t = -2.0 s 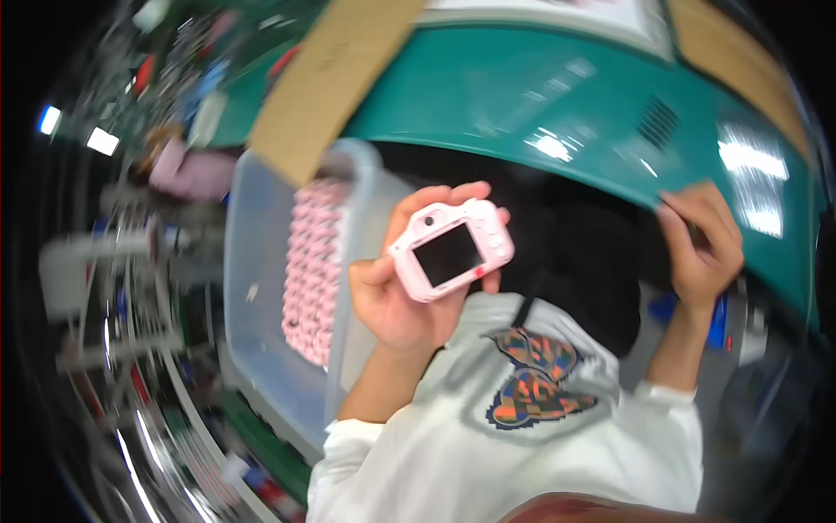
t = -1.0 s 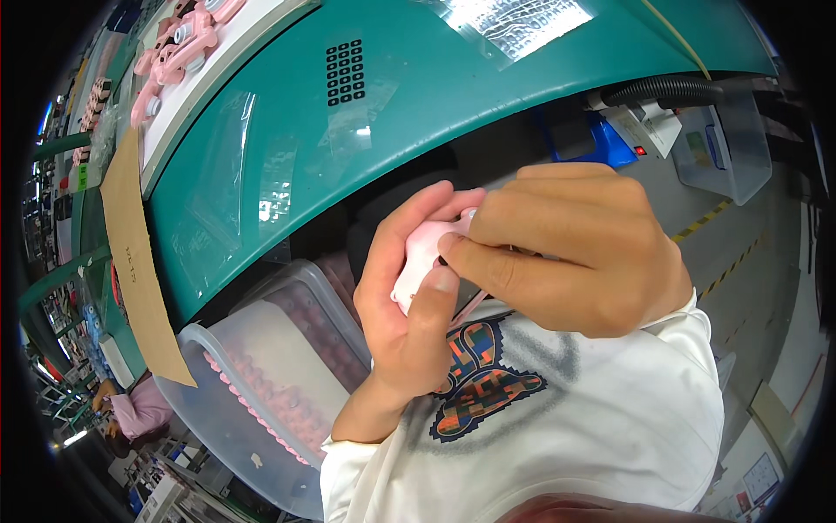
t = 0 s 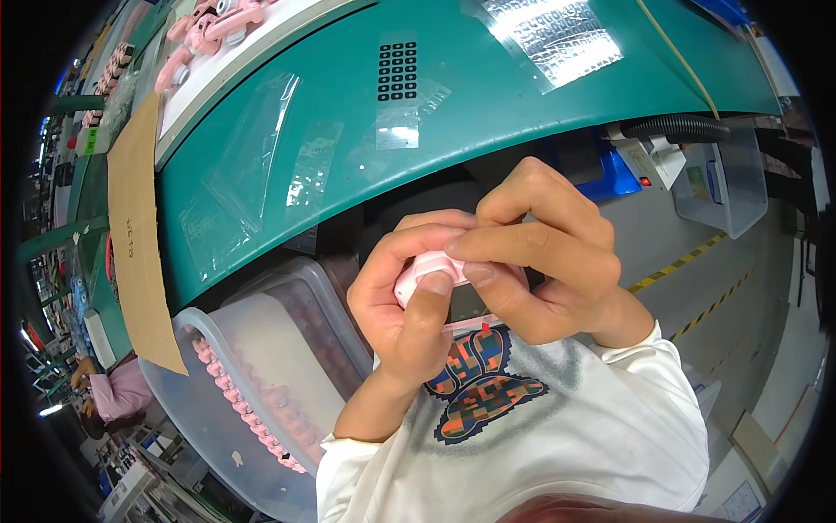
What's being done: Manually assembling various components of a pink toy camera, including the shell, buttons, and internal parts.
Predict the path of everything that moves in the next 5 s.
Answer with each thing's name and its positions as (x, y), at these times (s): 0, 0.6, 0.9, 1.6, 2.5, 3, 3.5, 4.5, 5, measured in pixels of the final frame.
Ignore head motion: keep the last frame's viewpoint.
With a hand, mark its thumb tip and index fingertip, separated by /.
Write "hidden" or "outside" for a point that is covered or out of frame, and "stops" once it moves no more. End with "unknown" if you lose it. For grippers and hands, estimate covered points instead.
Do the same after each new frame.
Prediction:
pink toy camera: (455, 288) (451, 287) (444, 268) (192, 55) (201, 47) stops
clear sheet of black lens stickers: (397, 72) (397, 72) (397, 72) (396, 57) (393, 115) (403, 128) (402, 129) (404, 151) (407, 166)
small black lens sticker: (441, 258) (428, 254) (421, 252) hidden hidden hidden hidden hidden hidden
left hand: (443, 284)/(461, 236) (447, 288)/(461, 226) (420, 288)/(435, 210) (198, 59)/(189, 45) (432, 189)/(424, 142) (427, 184)/(428, 154) (420, 184)/(425, 162) (411, 205)/(419, 189) (410, 207)/(424, 193)
right hand: (475, 261)/(455, 253) (476, 254)/(453, 249) (462, 228)/(443, 221) (414, 127)/(398, 98) (448, 163)/(433, 145) (456, 169)/(449, 161) (449, 167)/(447, 160) (439, 187)/(433, 180) (443, 198)/(436, 190)

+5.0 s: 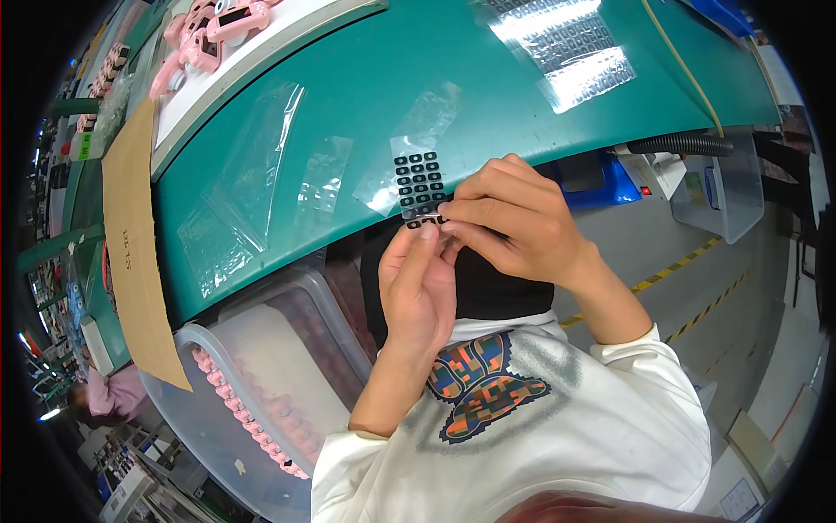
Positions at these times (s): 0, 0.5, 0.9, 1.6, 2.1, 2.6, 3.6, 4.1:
pink toy camera: hidden hidden hidden hidden (281, 402) (282, 382) (518, 295) (662, 257)
clear sheet of black lens stickers: (422, 188) (425, 179) (413, 157) (370, 81) stops
small black lens sticker: (441, 218) (449, 213) (451, 201) (482, 140) (474, 107) (470, 142) (672, 235) (708, 270)
left hand: (425, 231)/(440, 217) (437, 226)/(452, 213) (428, 210)/(447, 196) (253, 398)/(248, 377) (292, 401)/(281, 407) (293, 383)/(272, 378) (477, 317)/(541, 298) (641, 221)/(672, 210)
right hand: (459, 222)/(452, 216) (467, 218)/(461, 214) (468, 207)/(462, 195) (489, 147)/(481, 137) (488, 114)/(479, 106) (477, 150)/(470, 142) (662, 240)/(676, 229) (699, 272)/(708, 267)

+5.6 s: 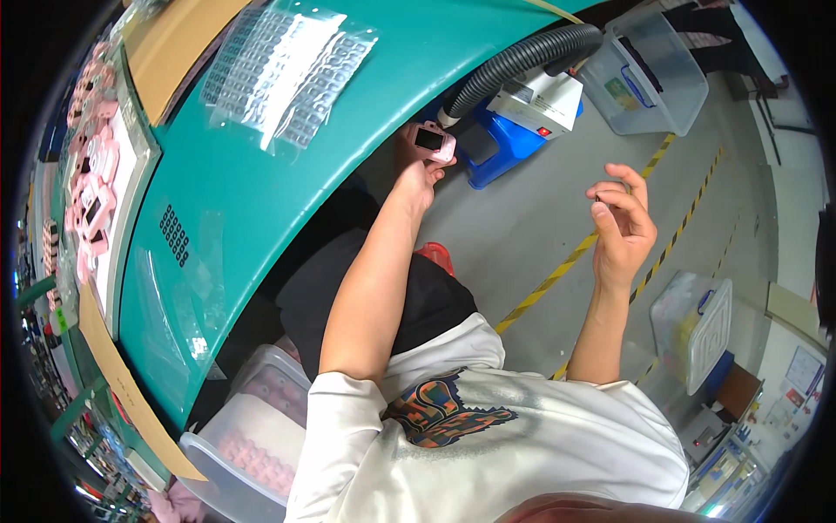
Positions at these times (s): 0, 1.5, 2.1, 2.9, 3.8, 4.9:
pink toy camera: (431, 141) (419, 266) (414, 268) (396, 289) (356, 298) (106, 174)
small black lens sticker: (597, 197) (400, 253) (407, 264) (377, 282) hidden hidden
left hand: (409, 127)/(436, 129) (378, 272)/(407, 213) (403, 283)/(419, 226) (380, 288)/(386, 239) (355, 306)/(340, 263) (237, 418)/(212, 412)
right hand: (590, 207)/(596, 196) (428, 262)/(420, 268) (436, 270)/(420, 271) (392, 293)/(378, 284) (371, 288)/(343, 276) (138, 168)/(134, 152)

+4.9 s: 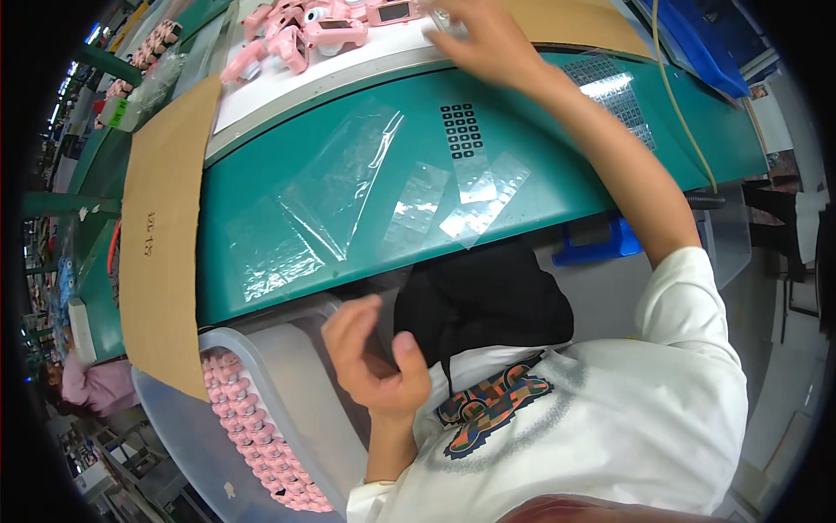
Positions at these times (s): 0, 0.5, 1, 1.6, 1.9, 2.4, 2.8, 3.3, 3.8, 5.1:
pink toy camera: hidden hidden hidden hidden hidden hidden hidden hidden (290, 447) (275, 469)
clear sheet of black lens stickers: (461, 132) (486, 157) (511, 183) (491, 225) (502, 229) (510, 222) (508, 179) (468, 116) stops
small black lens sticker: hidden hidden hidden hidden (516, 257) (523, 252) (561, 216) (594, 189) (553, 196) (520, 386)
left hand: (410, 335)/(384, 313) (507, 284)/(492, 251) (516, 259)/(501, 212) (500, 263)/(508, 247) (501, 265)/(517, 250) (513, 262)/(527, 251) (521, 216)/(528, 209) (436, 220)/(410, 213) (291, 453)/(282, 451) (286, 451)/(266, 444)
right hand: (437, 46)/(432, 30) (513, 203)/(503, 169) (537, 228)/(529, 198) (522, 251)/(517, 240) (528, 255)/(525, 251) (535, 254)/(532, 252) (563, 229)/(563, 219) (591, 198)/(591, 185) (554, 208)/(546, 199) (524, 396)/(515, 384)

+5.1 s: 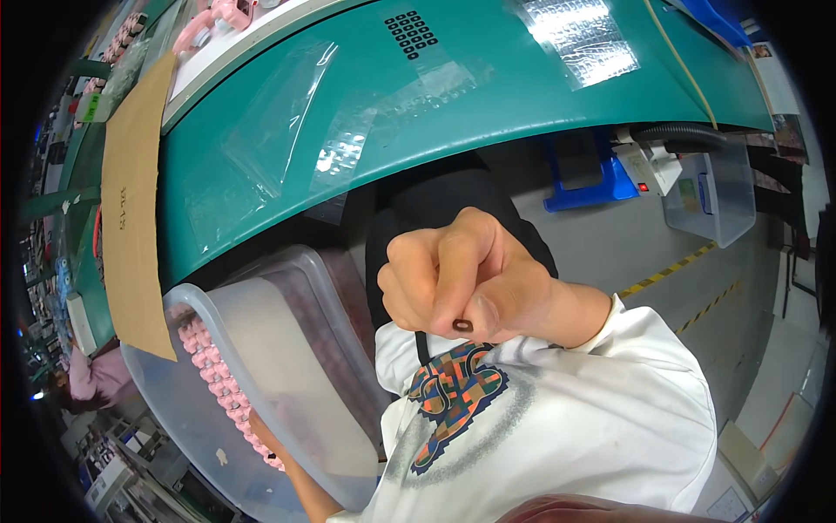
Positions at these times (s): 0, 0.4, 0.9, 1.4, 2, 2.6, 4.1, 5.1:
pink toy camera: (261, 434) (208, 471) (547, 204) (639, 219) (572, 161) (580, 152) (557, 244) (407, 148)
small black lens sticker: (462, 326) (501, 326) (642, 264) (684, 241) hidden hidden (581, 225) hidden
left hand: (270, 414)/(251, 408) (215, 494)/(187, 457) (495, 182)/(546, 151) (609, 175)/(641, 166) (567, 143)/(573, 152) (573, 131)/(583, 145) (557, 237)/(571, 204) (407, 148)/(396, 96)
right hand: (471, 341)/(452, 321) (510, 338)/(502, 315) (681, 247)/(682, 232) (681, 248)/(685, 234) (672, 241)/(677, 229) (663, 235)/(668, 226) (592, 235)/(597, 231) (580, 216)/(578, 216)

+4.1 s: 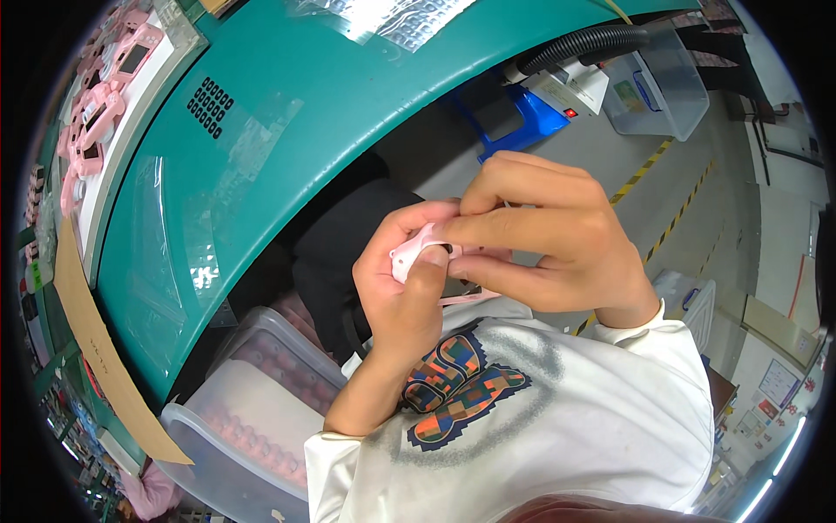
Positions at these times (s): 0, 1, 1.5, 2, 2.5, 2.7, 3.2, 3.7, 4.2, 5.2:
pink toy camera: (441, 264) (205, 292) (109, 82) (90, 122) hidden hidden hidden hidden hidden hidden
pink toy camera: hidden hidden hidden hidden hidden hidden (314, 461) (314, 463) outside (345, 278)
clear sheet of black lens stickers: (209, 107) (209, 107) (209, 107) (209, 107) (209, 107) (209, 107) (209, 107) (209, 107) (225, 126) (260, 164)
left hand: (438, 257)/(445, 207) (203, 293)/(174, 245) (121, 73)/(108, 68) (108, 101)/(91, 96) (212, 475)/(206, 470) (290, 486)/(284, 482) (319, 459)/(302, 461) (313, 457)/(302, 463) outside (373, 288)/(306, 224)
right hand: (467, 252)/(468, 249) (456, 222)/(444, 232) (414, 273)/(407, 288) (432, 438)/(401, 373) outside outside outside outside outside (308, 193)/(279, 183)

